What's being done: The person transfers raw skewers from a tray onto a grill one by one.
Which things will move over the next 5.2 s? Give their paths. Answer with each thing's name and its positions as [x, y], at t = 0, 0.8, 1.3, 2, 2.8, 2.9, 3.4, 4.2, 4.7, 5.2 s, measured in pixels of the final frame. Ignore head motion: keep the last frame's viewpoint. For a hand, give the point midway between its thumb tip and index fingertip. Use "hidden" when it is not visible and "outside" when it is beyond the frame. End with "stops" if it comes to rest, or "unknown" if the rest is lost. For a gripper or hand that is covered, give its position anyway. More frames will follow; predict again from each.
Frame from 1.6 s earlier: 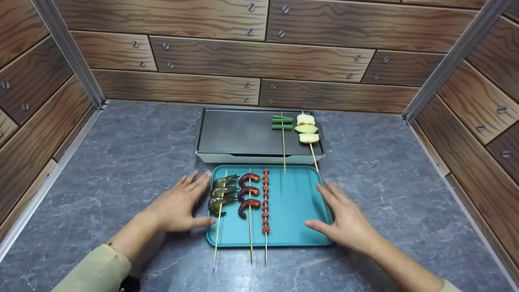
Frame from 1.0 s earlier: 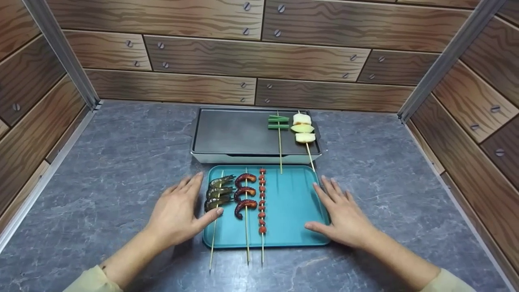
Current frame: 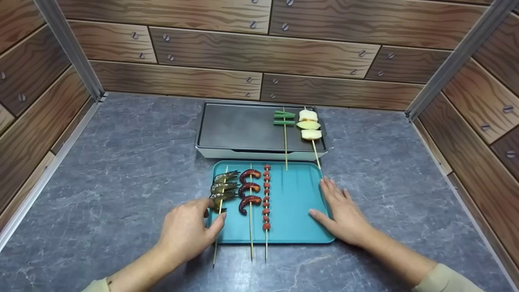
left hand: [229, 214] [226, 229] [222, 243] [226, 251] [227, 253] [228, 254] [228, 253] [229, 251] [227, 254] [227, 255]

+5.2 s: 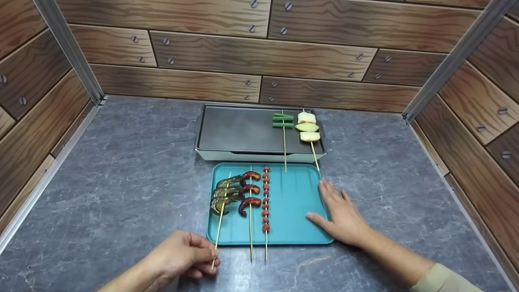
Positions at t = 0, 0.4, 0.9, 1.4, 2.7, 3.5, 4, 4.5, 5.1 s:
shrimp skewer: [224, 200] [225, 196] [222, 178] [221, 157] [234, 126] [247, 108] [253, 104] [256, 110] [261, 121]
left hand: [228, 257] [228, 254] [226, 238] [227, 217] [242, 183] [260, 158] [267, 150] [270, 153] [272, 160]

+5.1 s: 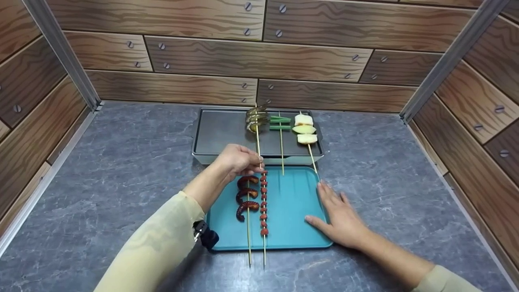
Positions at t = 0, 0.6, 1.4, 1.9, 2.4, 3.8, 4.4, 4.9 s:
left hand: [270, 163] [269, 165] [268, 166] [266, 166] [258, 163] [249, 206] [253, 223] [255, 230]

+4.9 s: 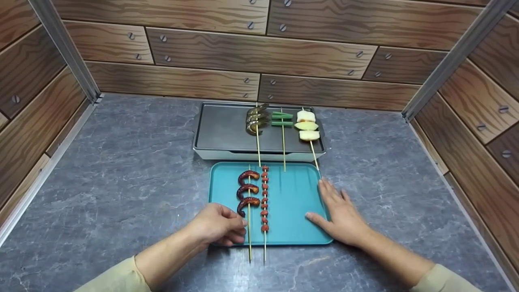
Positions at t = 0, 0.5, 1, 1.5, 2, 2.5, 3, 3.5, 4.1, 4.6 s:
octopus tentacle skewer: [249, 201] [249, 201] [249, 201] [250, 201] [249, 201] [248, 202] [248, 203] [245, 200] [242, 198] [237, 191]

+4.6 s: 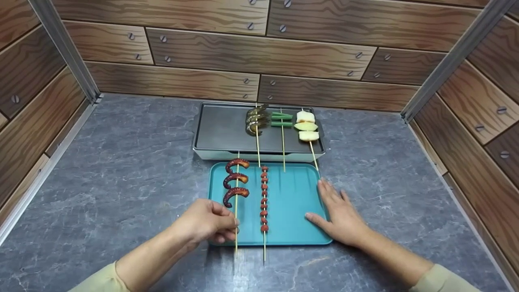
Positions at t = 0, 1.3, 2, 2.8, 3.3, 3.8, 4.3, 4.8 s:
octopus tentacle skewer: [237, 191] [230, 150] [232, 127] [231, 114] [231, 114] [232, 116] [233, 118] [233, 120]
left hand: [247, 225] [242, 185] [245, 158] [245, 140] [244, 140] [243, 141] [244, 143] [243, 145]

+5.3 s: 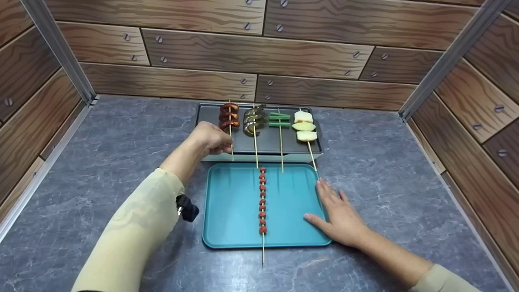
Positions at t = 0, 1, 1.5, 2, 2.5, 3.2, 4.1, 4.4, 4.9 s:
left hand: [240, 147] [241, 147] [241, 144] [237, 143] [235, 154] [255, 214] [266, 252] [269, 253] [275, 258]

